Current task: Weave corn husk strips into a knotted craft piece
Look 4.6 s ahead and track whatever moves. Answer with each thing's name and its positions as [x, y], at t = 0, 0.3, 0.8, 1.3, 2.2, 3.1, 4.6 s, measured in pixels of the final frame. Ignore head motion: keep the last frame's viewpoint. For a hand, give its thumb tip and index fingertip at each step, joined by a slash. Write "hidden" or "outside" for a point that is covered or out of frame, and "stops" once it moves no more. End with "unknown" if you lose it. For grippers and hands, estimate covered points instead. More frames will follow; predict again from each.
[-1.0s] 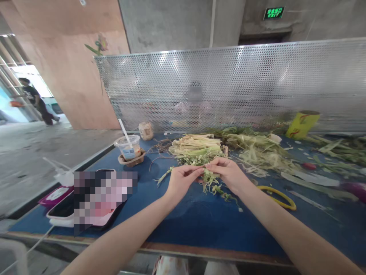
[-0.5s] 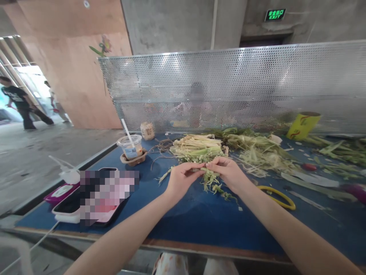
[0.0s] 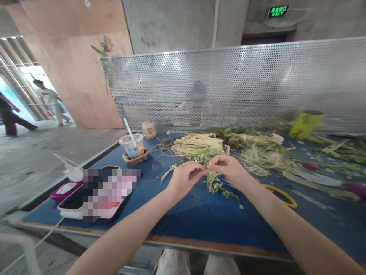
knotted corn husk craft piece: [207, 170] [205, 167] [200, 164] [198, 162] [201, 162] [205, 164] [209, 161]
left hand: [205, 172]/[206, 172] [210, 176]/[205, 161] [209, 176]/[204, 156] [200, 161]/[194, 153] [200, 161]/[198, 155] [203, 165]/[203, 160] [201, 169]/[208, 161]
right hand: [207, 168]/[211, 167] [205, 173]/[207, 174] [201, 172]/[204, 170] [202, 167]/[201, 163] [200, 171]/[203, 168] [203, 169]/[202, 167] [209, 164]/[210, 163]

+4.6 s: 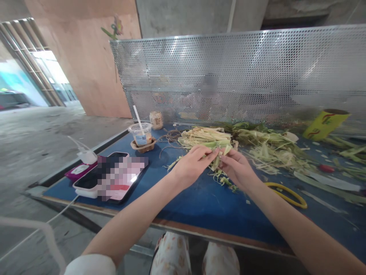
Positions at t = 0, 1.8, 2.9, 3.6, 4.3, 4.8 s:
knotted corn husk craft piece: [220, 154] [208, 153] [173, 128] [180, 135] [190, 133] [187, 132]
left hand: [212, 160]/[219, 154] [203, 154]/[204, 159] [167, 131]/[169, 133] [178, 141]/[182, 142] [194, 141]/[194, 144] [191, 137]/[190, 140]
right hand: [220, 156]/[220, 156] [211, 163]/[211, 146] [201, 165]/[199, 164] [192, 162]/[191, 166] [194, 158]/[191, 156] [198, 157]/[193, 157]

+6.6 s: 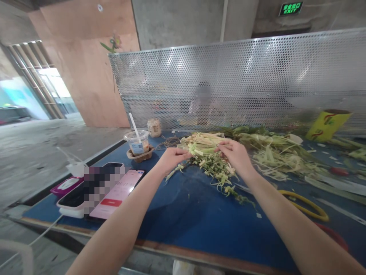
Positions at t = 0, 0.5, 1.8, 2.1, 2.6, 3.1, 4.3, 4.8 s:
knotted corn husk craft piece: [196, 150] [202, 150] [198, 156] [202, 153] [201, 154] [199, 154] [203, 151] [207, 152]
left hand: [194, 155]/[194, 156] [199, 154]/[200, 155] [199, 157]/[199, 158] [203, 156]/[202, 159] [203, 155]/[198, 159] [198, 159]/[199, 159] [199, 155]/[203, 149] [202, 152]/[200, 154]
right hand: [217, 146]/[217, 147] [201, 155]/[200, 153] [200, 155]/[200, 156] [202, 153]/[203, 158] [202, 154]/[206, 162] [202, 156]/[209, 161] [205, 151]/[209, 157] [207, 150]/[212, 156]

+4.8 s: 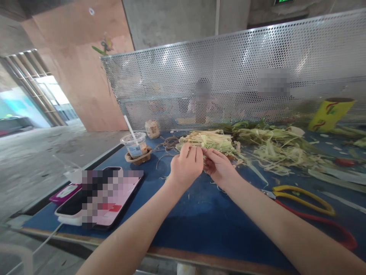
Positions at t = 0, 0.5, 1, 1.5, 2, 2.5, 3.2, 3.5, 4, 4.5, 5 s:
knotted corn husk craft piece: [204, 150] [200, 153] [200, 153] [200, 151] [200, 150] [197, 147] [194, 145] [192, 142] [193, 139] [198, 149] [202, 156]
left hand: [199, 151]/[197, 153] [197, 153]/[199, 152] [200, 155]/[202, 157] [201, 156]/[202, 156] [200, 153]/[201, 158] [193, 150]/[195, 153] [190, 148]/[191, 152] [191, 146]/[191, 151] [190, 144]/[192, 149] [193, 151]/[195, 154] [197, 158]/[197, 162]
right hand: [203, 149]/[209, 155] [201, 150]/[209, 156] [200, 151]/[208, 157] [200, 153]/[206, 157] [202, 149]/[205, 153] [198, 155]/[200, 159] [203, 161]/[205, 163] [211, 163]/[215, 168] [205, 153]/[204, 157] [210, 146]/[204, 145] [204, 162]/[207, 160]

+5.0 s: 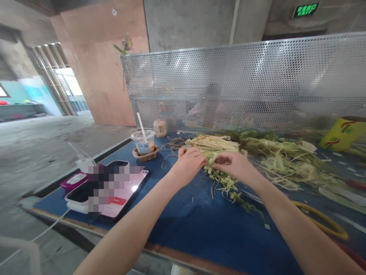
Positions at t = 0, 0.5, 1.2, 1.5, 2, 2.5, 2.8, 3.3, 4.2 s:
knotted corn husk craft piece: [210, 160] [209, 158] [212, 160] [213, 161] [212, 161] [217, 162] [217, 164] [217, 166] [210, 160]
left hand: [205, 162]/[205, 166] [207, 160]/[207, 159] [211, 161]/[213, 161] [210, 161]/[211, 160] [209, 164]/[209, 162] [210, 164]/[215, 163] [207, 164]/[217, 164] [211, 173]/[219, 167] [212, 164]/[209, 162]
right hand: [212, 166]/[214, 165] [211, 162]/[210, 160] [216, 164]/[209, 159] [215, 165]/[205, 156] [212, 159]/[205, 161] [216, 157]/[211, 158] [217, 154]/[209, 156] [215, 157]/[211, 160] [210, 159]/[203, 162]

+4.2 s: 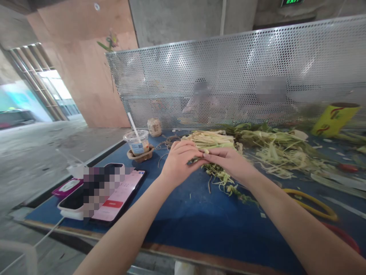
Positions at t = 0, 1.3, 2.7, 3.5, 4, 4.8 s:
left hand: [206, 161]/[203, 158] [206, 153]/[201, 139] [208, 159]/[205, 146] [205, 155]/[202, 138] [205, 153]/[191, 135] [203, 148]/[199, 140]
right hand: [204, 156]/[197, 159] [207, 147]/[200, 147] [207, 153]/[203, 153] [210, 153]/[204, 152] [210, 153]/[204, 149] [210, 156]/[205, 150]

